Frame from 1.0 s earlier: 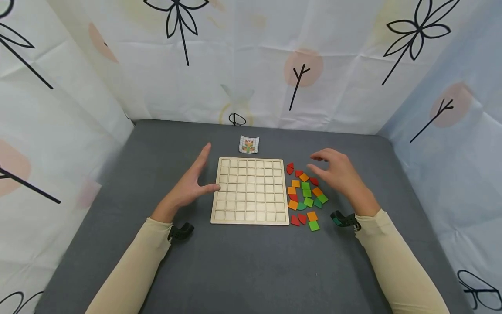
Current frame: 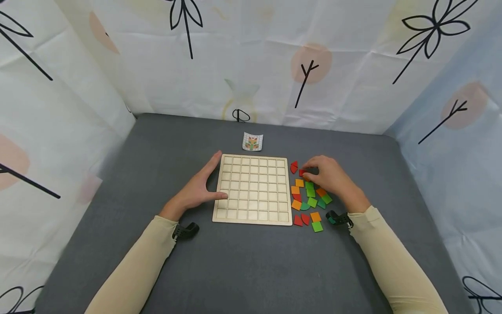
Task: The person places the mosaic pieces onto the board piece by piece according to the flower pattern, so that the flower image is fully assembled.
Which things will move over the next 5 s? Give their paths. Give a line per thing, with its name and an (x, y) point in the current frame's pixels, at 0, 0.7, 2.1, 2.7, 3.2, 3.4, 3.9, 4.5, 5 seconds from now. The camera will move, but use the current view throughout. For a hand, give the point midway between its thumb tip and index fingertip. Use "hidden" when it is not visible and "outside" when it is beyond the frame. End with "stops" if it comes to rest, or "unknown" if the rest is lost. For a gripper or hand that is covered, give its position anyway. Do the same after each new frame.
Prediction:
red quarter-circle mosaic piece: (302, 173) (302, 172) (302, 169) (303, 165) (304, 164) (304, 164) (301, 163) (293, 163) (287, 162)
left hand: (223, 174) (227, 181) (230, 185) (230, 185) (232, 188) stops
right hand: (301, 174) (301, 175) (301, 167) (300, 169) (302, 168) (303, 166) (300, 165) (292, 166) (286, 165)

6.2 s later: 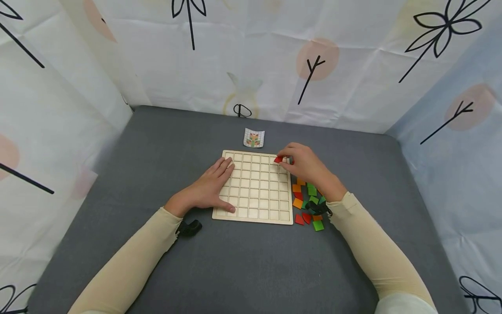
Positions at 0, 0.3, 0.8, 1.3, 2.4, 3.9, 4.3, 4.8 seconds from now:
red quarter-circle mosaic piece: (278, 160) (276, 160) (271, 162) (266, 166) stops
right hand: (278, 162) (275, 162) (271, 164) (265, 167) (264, 170) (297, 159) (296, 162) (297, 164)

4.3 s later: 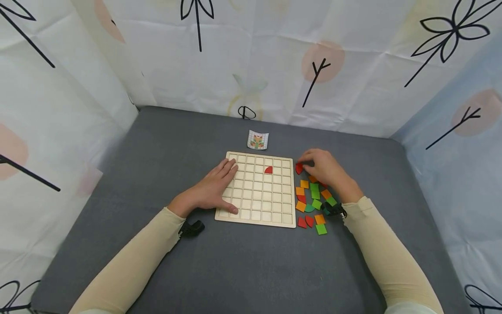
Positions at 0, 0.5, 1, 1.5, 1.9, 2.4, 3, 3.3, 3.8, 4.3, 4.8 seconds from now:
red triangular mosaic piece: (300, 165) (301, 166) (304, 164) (304, 163) (303, 161) (296, 158) (289, 158) (287, 158) (284, 159) (273, 160) (266, 163)
right hand: (300, 165) (300, 167) (302, 167) (302, 166) (301, 163) (293, 162) (287, 161) (285, 162) (281, 162) (271, 163) (263, 166)

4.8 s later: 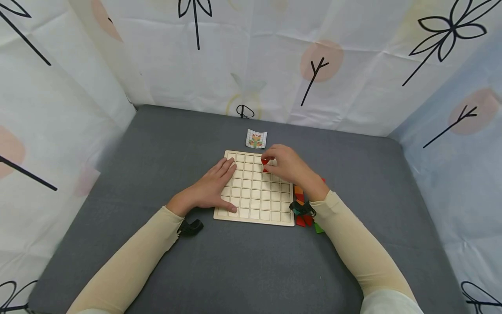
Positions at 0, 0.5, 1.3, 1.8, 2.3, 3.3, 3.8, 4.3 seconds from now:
right hand: (262, 165) (256, 166) (256, 169) (255, 168) (254, 168) (271, 158) (288, 155) (294, 158)

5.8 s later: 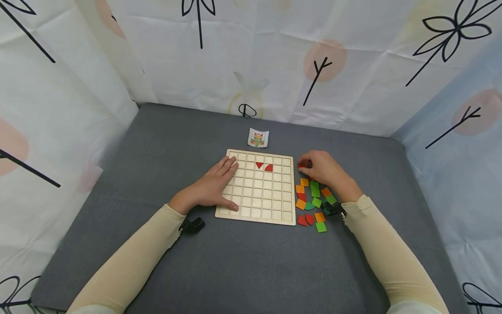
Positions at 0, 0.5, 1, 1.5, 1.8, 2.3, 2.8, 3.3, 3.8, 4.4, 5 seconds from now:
red quarter-circle mosaic piece: (300, 167) (301, 168) (301, 168) (301, 168) (300, 167) (300, 164) (294, 161) (289, 160) (284, 158) (277, 157) (269, 158)
right hand: (298, 169) (300, 170) (299, 170) (299, 170) (299, 170) (299, 166) (293, 164) (286, 162) (281, 161) (274, 159) (266, 160)

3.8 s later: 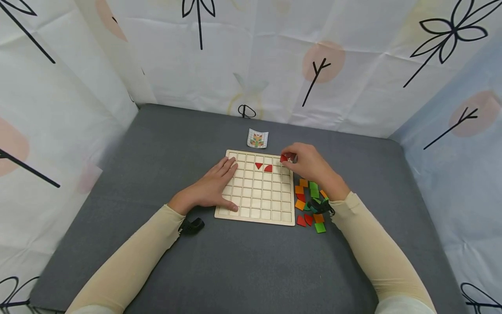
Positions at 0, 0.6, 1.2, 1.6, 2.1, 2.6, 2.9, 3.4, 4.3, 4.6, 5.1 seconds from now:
red quarter-circle mosaic piece: (283, 159) (276, 157) (268, 159) (263, 160) (257, 162) (252, 163) (250, 164) stops
right hand: (280, 161) (273, 159) (265, 161) (260, 162) (254, 164) (250, 164) (248, 165) (248, 165) (250, 164) (260, 161) (297, 161)

